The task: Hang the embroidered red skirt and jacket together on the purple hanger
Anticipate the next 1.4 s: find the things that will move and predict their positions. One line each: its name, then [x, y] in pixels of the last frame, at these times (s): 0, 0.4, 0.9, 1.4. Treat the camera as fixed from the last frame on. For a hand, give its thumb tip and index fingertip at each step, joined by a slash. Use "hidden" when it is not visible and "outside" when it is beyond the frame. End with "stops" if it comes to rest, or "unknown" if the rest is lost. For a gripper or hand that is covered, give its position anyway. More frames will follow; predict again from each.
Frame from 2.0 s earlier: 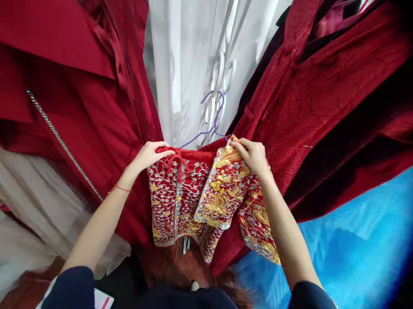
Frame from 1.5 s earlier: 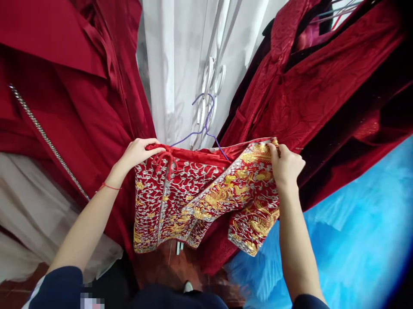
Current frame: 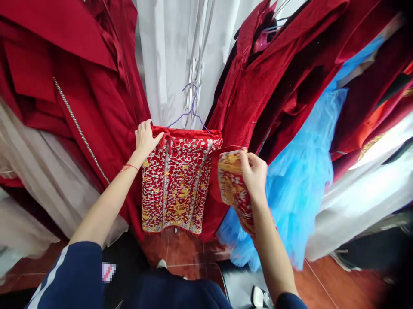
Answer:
red and gold embroidered jacket: [235, 185] [189, 221] [185, 202] [171, 206]
embroidered red skirt: [177, 180] [173, 166] stops
left hand: [163, 132]/[155, 123] [217, 191]/[209, 166] [179, 173]/[178, 178] [173, 169]/[172, 169]
right hand: [242, 151]/[243, 164] [210, 157]/[215, 166] [200, 177]/[197, 175] [192, 195]/[193, 198]

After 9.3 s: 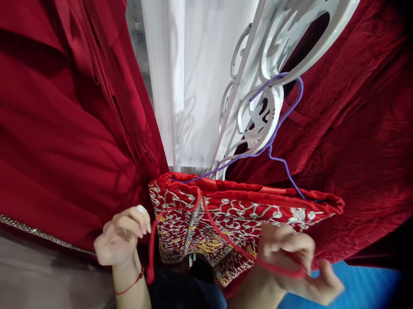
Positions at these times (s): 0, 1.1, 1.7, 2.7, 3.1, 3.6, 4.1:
embroidered red skirt: [216, 225] [217, 232] [210, 236] [221, 225] [231, 231] [227, 230] [228, 233]
left hand: [117, 221]/[140, 232] [190, 191]/[194, 191] [146, 193]/[152, 201] [158, 231]/[164, 216] [192, 194]/[194, 187] [191, 196]/[195, 198] [191, 202]/[196, 201]
right hand: [318, 250]/[277, 242] [210, 201]/[207, 200] [271, 211]/[266, 213] [196, 211]/[193, 203] [197, 202]/[201, 197] [195, 209]/[196, 215] [192, 217]/[194, 213]

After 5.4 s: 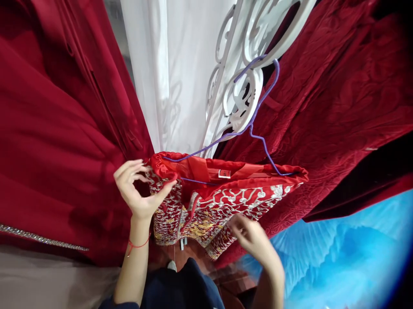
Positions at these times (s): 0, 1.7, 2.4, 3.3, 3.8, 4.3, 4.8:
embroidered red skirt: [210, 206] [247, 236] outside hidden hidden hidden hidden
right hand: [227, 223]/[231, 231] [318, 193]/[310, 189] outside unknown

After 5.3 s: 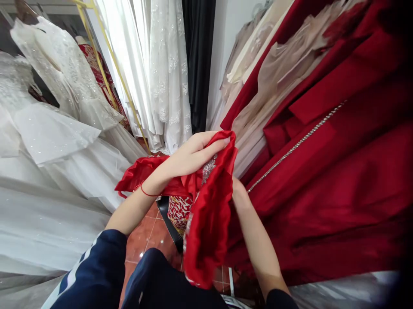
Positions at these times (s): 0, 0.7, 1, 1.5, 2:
embroidered red skirt: [194, 206] [165, 156] [163, 149] [168, 175] [170, 177]
left hand: [231, 137]/[221, 155] [146, 154]/[166, 157] [153, 145]/[163, 151] [163, 162]/[159, 167] [164, 162]/[160, 169]
right hand: [204, 182]/[204, 162] [168, 127]/[174, 122] [163, 116]/[168, 116] [175, 157]/[174, 159] [177, 158]/[175, 160]

